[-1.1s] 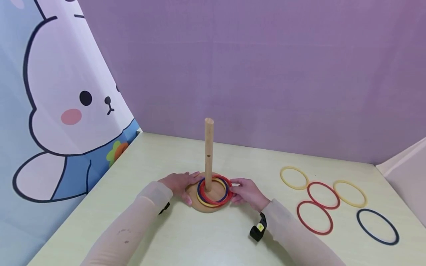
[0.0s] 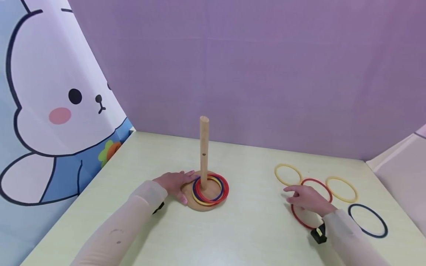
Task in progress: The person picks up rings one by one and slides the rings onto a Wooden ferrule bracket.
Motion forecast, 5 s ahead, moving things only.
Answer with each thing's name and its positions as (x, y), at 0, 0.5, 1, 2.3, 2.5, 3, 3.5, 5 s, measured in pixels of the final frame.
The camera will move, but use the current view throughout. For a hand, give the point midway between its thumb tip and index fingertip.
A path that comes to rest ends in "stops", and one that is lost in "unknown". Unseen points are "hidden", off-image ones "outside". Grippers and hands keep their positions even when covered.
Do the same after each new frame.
red plastic ring: (308, 214) (308, 213) (308, 214) (281, 214) (276, 212) (265, 205) (261, 189) (251, 123)
right hand: (284, 198) (296, 202) (295, 202) (284, 206) (280, 203) (273, 197) (269, 183) (262, 125)

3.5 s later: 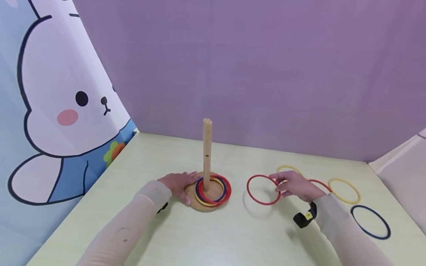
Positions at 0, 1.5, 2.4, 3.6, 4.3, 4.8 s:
red plastic ring: (264, 190) (254, 126) (223, 121) (214, 140) (214, 155) (216, 165)
right hand: (271, 184) (265, 127) (239, 118) (228, 135) (228, 150) (229, 159)

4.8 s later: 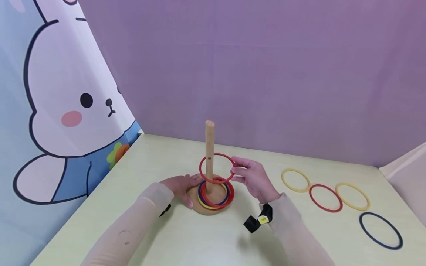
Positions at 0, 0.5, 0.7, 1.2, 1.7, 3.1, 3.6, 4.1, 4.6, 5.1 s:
red plastic ring: (217, 168) (216, 178) (216, 181) (217, 185) (217, 189) (216, 192) stops
yellow plastic ring: (296, 180) (296, 180) (296, 180) (296, 180) (296, 180) (296, 180) (296, 180) (293, 187) (288, 189) (275, 203)
right hand: (231, 163) (228, 173) (227, 176) (227, 180) (226, 183) (251, 185) (287, 192) (290, 195) (287, 199) (276, 217)

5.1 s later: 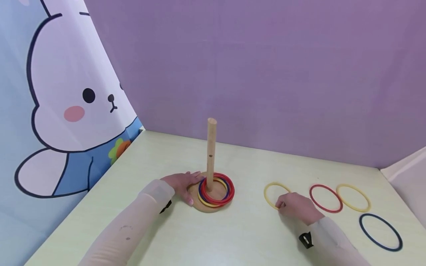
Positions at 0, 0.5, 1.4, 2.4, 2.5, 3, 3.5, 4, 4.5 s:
yellow plastic ring: (278, 196) (275, 201) (275, 202) (269, 204) (269, 204) (271, 201) (271, 186) (272, 161) (269, 138)
right hand: (278, 212) (279, 202) (284, 195) (279, 199) (279, 198) (282, 193) (282, 178) (285, 155) (284, 135)

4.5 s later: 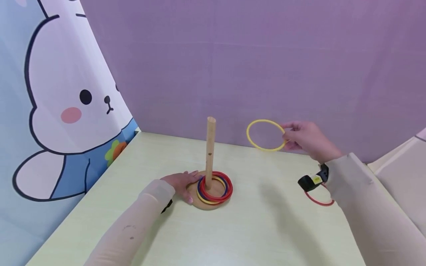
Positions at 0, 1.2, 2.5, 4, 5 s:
yellow plastic ring: (266, 135) (227, 117) (214, 148) (217, 181) (218, 185)
right hand: (280, 133) (241, 119) (228, 145) (228, 177) (233, 179)

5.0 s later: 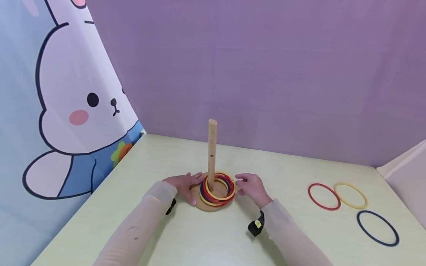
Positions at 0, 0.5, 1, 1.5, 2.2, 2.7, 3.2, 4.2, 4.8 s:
red plastic ring: (324, 197) (324, 197) (324, 197) (323, 196) (320, 196) (301, 196) (278, 193) (265, 170) (259, 143)
right hand: (235, 181) (274, 185) (328, 196) (335, 198) (332, 201) (314, 199) (288, 194) (277, 171) (271, 143)

